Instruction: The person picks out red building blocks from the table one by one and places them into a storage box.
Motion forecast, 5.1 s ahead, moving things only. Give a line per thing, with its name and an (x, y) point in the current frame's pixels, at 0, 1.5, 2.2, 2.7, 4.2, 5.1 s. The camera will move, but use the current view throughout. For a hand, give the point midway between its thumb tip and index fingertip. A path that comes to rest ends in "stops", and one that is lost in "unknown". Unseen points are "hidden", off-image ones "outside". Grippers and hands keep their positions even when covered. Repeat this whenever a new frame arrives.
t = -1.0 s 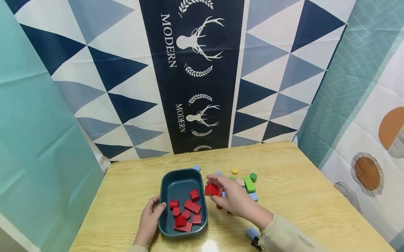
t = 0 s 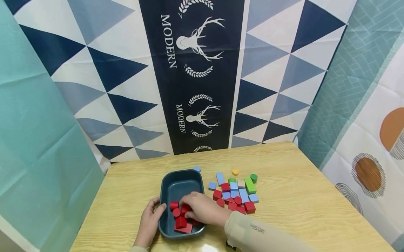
red cube block: (232, 206) (231, 208) (212, 197) hidden (199, 197) (199, 197)
red cube block: (225, 188) (225, 188) (225, 188) (225, 188) (217, 180) (187, 195)
right hand: (188, 211) (237, 208) (215, 199) (202, 196) (220, 183) (193, 197)

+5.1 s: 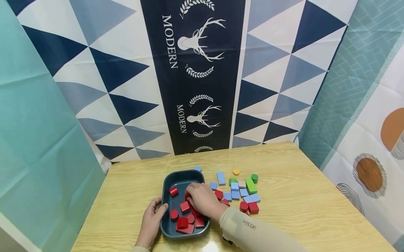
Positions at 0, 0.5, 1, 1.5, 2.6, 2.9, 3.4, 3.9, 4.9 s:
red cube block: (218, 195) (218, 195) (219, 201) (219, 207) (197, 202) hidden hidden hidden (196, 190)
red cylinder block: (217, 205) (217, 205) (217, 205) (218, 212) (214, 221) stops
right hand: (194, 197) (194, 197) (215, 187) (218, 212) (201, 202) (203, 197) (202, 197) (201, 200) (212, 195)

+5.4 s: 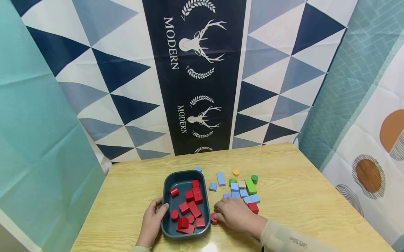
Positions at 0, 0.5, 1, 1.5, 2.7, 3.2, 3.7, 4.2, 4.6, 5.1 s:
small red block: hidden hidden (230, 215) (222, 218) (198, 203) (201, 206) stops
red cylinder block: (214, 218) (220, 222) (220, 224) (220, 224) (220, 224) (218, 224) (217, 224) (214, 200) (201, 193) (191, 196)
right hand: (220, 213) (226, 217) (233, 219) (226, 218) (202, 202) (220, 219) (222, 228) (217, 203) (205, 195) (198, 189)

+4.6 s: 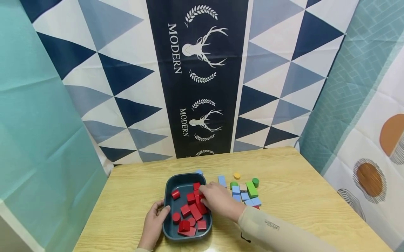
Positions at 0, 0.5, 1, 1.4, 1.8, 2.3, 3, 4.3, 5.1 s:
red cylinder block: (202, 196) (192, 199) (183, 201) (182, 199) stops
red cylinder block: (247, 210) (247, 210) (247, 210) (247, 210) (247, 210) (246, 211) (236, 202) (188, 199) (189, 199)
right hand: (207, 198) (200, 192) (188, 201) (188, 195) (240, 183) (252, 212) (242, 204) (194, 200) (198, 196)

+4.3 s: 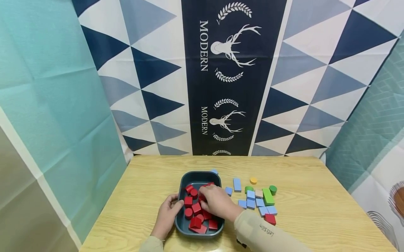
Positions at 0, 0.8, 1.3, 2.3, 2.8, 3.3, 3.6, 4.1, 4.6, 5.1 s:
red cube block: (270, 219) (270, 219) (270, 219) (242, 207) (229, 202) (220, 195) (216, 192) (210, 187) stops
right hand: (207, 199) (212, 195) (263, 210) (273, 223) (231, 202) (213, 211) (216, 199) (215, 203) (253, 187) (262, 236)

